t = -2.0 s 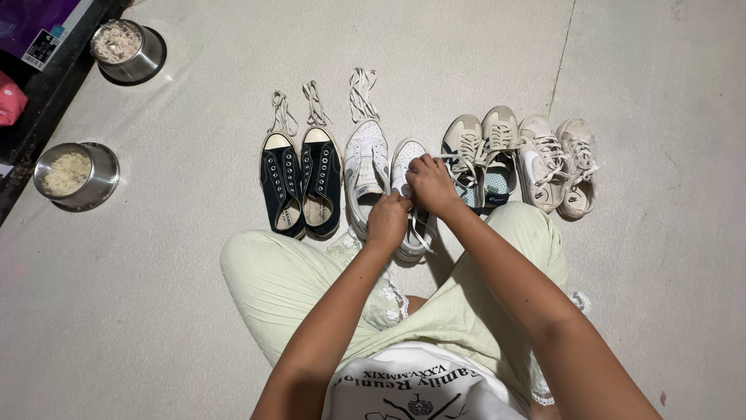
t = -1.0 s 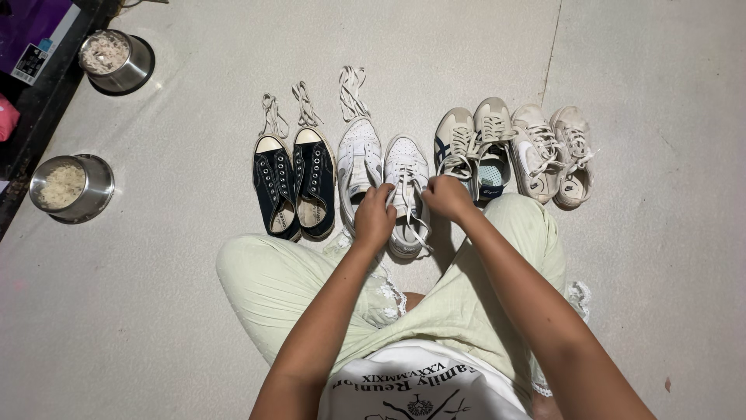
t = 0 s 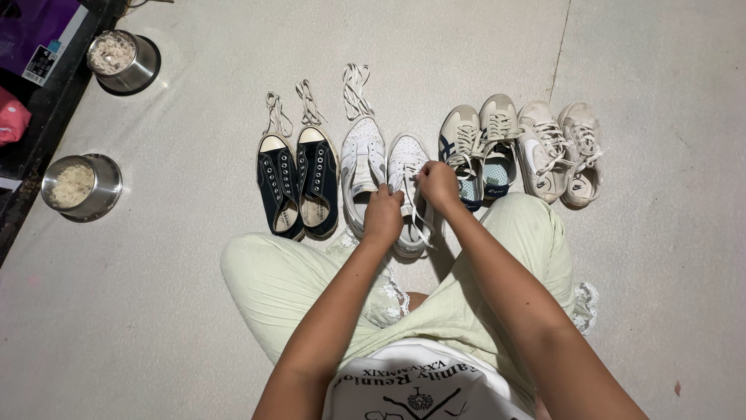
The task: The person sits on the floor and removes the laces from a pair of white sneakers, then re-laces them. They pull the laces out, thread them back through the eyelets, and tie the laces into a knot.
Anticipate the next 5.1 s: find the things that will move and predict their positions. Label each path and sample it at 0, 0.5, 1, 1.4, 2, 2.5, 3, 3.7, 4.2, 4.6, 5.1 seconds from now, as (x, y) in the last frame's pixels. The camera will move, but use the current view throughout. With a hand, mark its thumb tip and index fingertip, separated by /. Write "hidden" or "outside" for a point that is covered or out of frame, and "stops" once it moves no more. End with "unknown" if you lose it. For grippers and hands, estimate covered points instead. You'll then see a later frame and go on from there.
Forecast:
white shoelace: (414, 194) (421, 188) (421, 193) (429, 168) (413, 179) (430, 173) (416, 178) (416, 179) (415, 179) (409, 206) (408, 212)
left hand: (392, 212)/(401, 202) (389, 211)/(393, 202) (389, 210)/(395, 200) (389, 209)/(395, 203) (389, 210)/(396, 199) (390, 211)/(397, 200) (391, 209)/(398, 199) (389, 211)/(397, 199) (389, 210)/(397, 200) (389, 207)/(396, 188) (394, 209)/(397, 187)
right hand: (418, 176)/(423, 178) (437, 154)/(435, 154) (424, 185)/(429, 180) (474, 133)/(472, 131) (429, 179)/(429, 180) (464, 147)/(464, 130) (440, 168)/(438, 170) (433, 186)/(419, 156) (422, 176)/(426, 185) (413, 261)/(415, 263) (410, 177)/(400, 170)

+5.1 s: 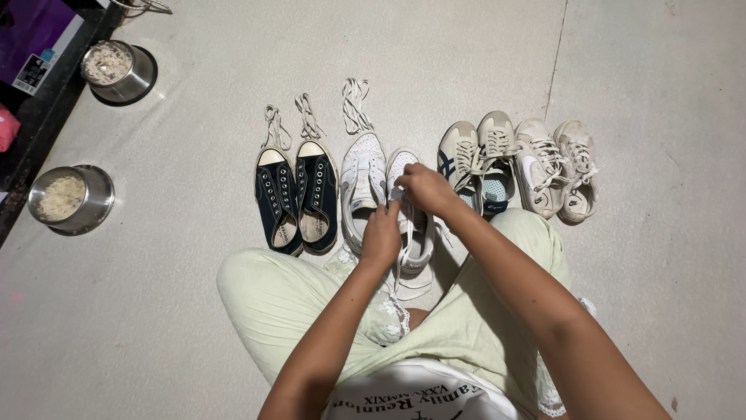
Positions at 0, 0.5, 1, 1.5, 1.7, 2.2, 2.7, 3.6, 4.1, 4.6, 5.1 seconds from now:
white shoelace: (408, 226) (405, 219) (406, 217) (412, 187) (413, 188) (407, 203) (415, 192) (417, 185) (410, 197) (422, 185) (409, 200)
right hand: (411, 191)/(400, 185) (412, 182)/(410, 179) (402, 194)/(385, 185) (426, 169)/(422, 168) (430, 176)/(429, 172) (409, 196)/(404, 192) (435, 176)/(434, 169) (441, 160)/(433, 151) (410, 192)/(406, 185) (449, 162)/(450, 157) (408, 196)/(398, 187)

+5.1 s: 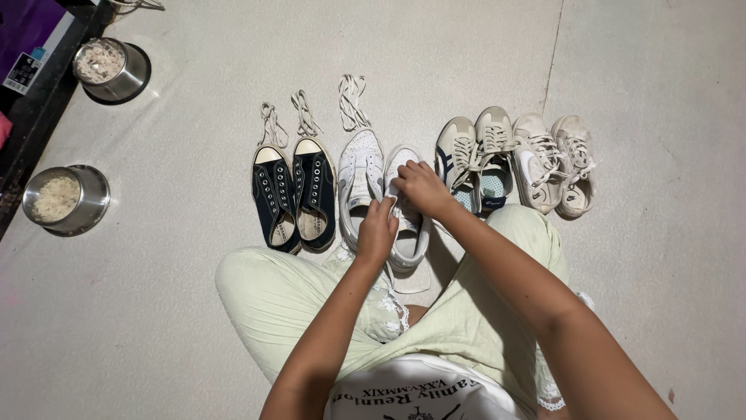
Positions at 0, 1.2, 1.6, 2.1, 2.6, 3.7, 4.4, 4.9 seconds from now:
white shoelace: (407, 196) (408, 195) (408, 185) (406, 187) (404, 187) (400, 185) (409, 176) (412, 197)
right hand: (406, 192)/(396, 183) (404, 186)/(402, 183) (412, 158)/(412, 161) (405, 162)/(404, 163) (399, 170)/(400, 173) (403, 179)/(393, 164) (407, 138)/(402, 143) (426, 204)/(429, 199)

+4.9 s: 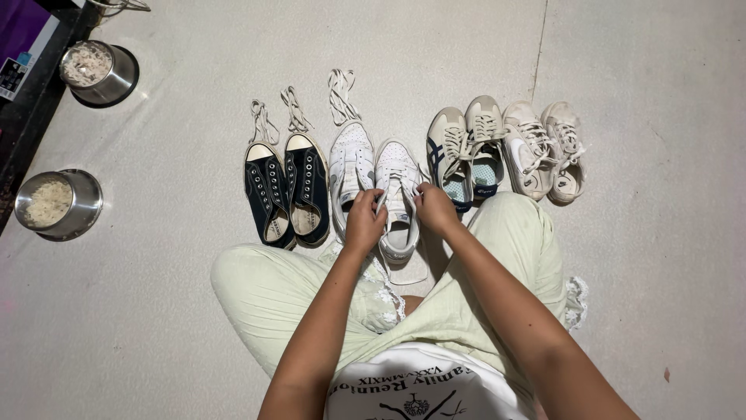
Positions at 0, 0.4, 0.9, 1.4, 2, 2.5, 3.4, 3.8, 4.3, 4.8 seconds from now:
white shoelace: (403, 192) (400, 197) (403, 204) (397, 207) (401, 200) (401, 203) (400, 201) (409, 182) (403, 201) (413, 190)
right hand: (418, 199)/(420, 194) (405, 201)/(408, 205) (414, 181)/(414, 179) (404, 177)/(405, 179) (424, 164)/(425, 158) (409, 180)/(413, 181) (404, 183)/(410, 186) (445, 142)/(442, 144) (410, 191)/(409, 185) (462, 144)/(463, 146)

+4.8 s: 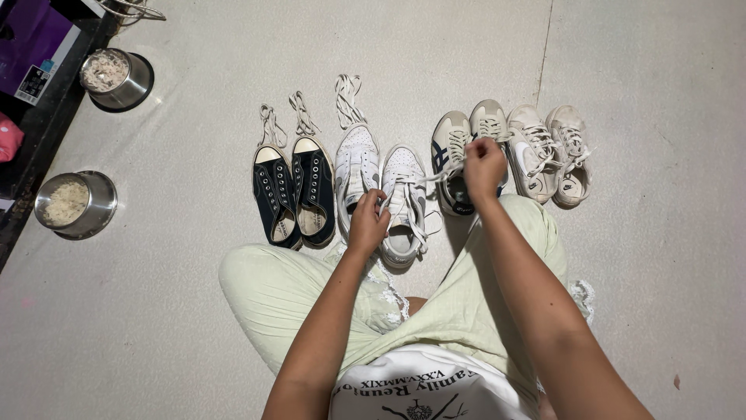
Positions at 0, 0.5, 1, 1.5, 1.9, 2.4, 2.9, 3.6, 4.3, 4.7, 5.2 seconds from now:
white shoelace: (420, 190) (410, 200) (421, 191) (408, 200) (413, 196) (411, 195) (402, 200) (406, 208) (407, 207) (407, 204) (413, 192)
right hand: (470, 144)/(471, 146) (419, 188)/(418, 186) (478, 134)/(476, 134) (420, 187)/(412, 177) (443, 174)/(440, 172) (428, 185)/(421, 166) (403, 210)/(404, 204) (403, 183)/(395, 179) (393, 175)/(384, 161) (400, 174)/(396, 175) (417, 167)/(409, 152)

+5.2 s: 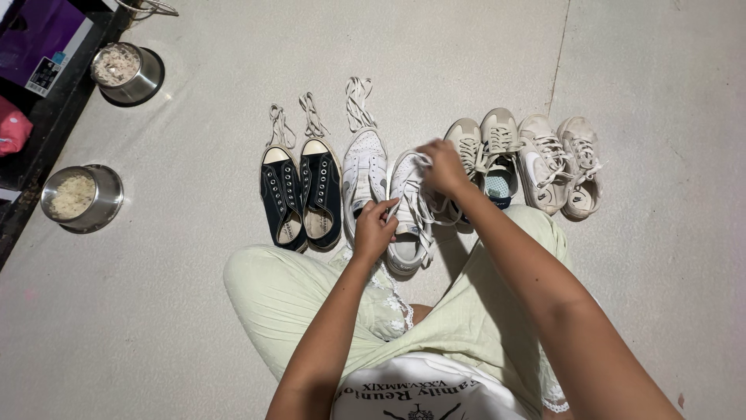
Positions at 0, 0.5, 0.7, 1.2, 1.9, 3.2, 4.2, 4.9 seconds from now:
right hand: (425, 171)/(417, 156) (414, 175)/(404, 172) (443, 130)/(437, 125) (408, 182)/(396, 177) (427, 161)/(420, 140) (407, 184)/(410, 180) (401, 186)/(403, 183) (403, 178)/(405, 181)

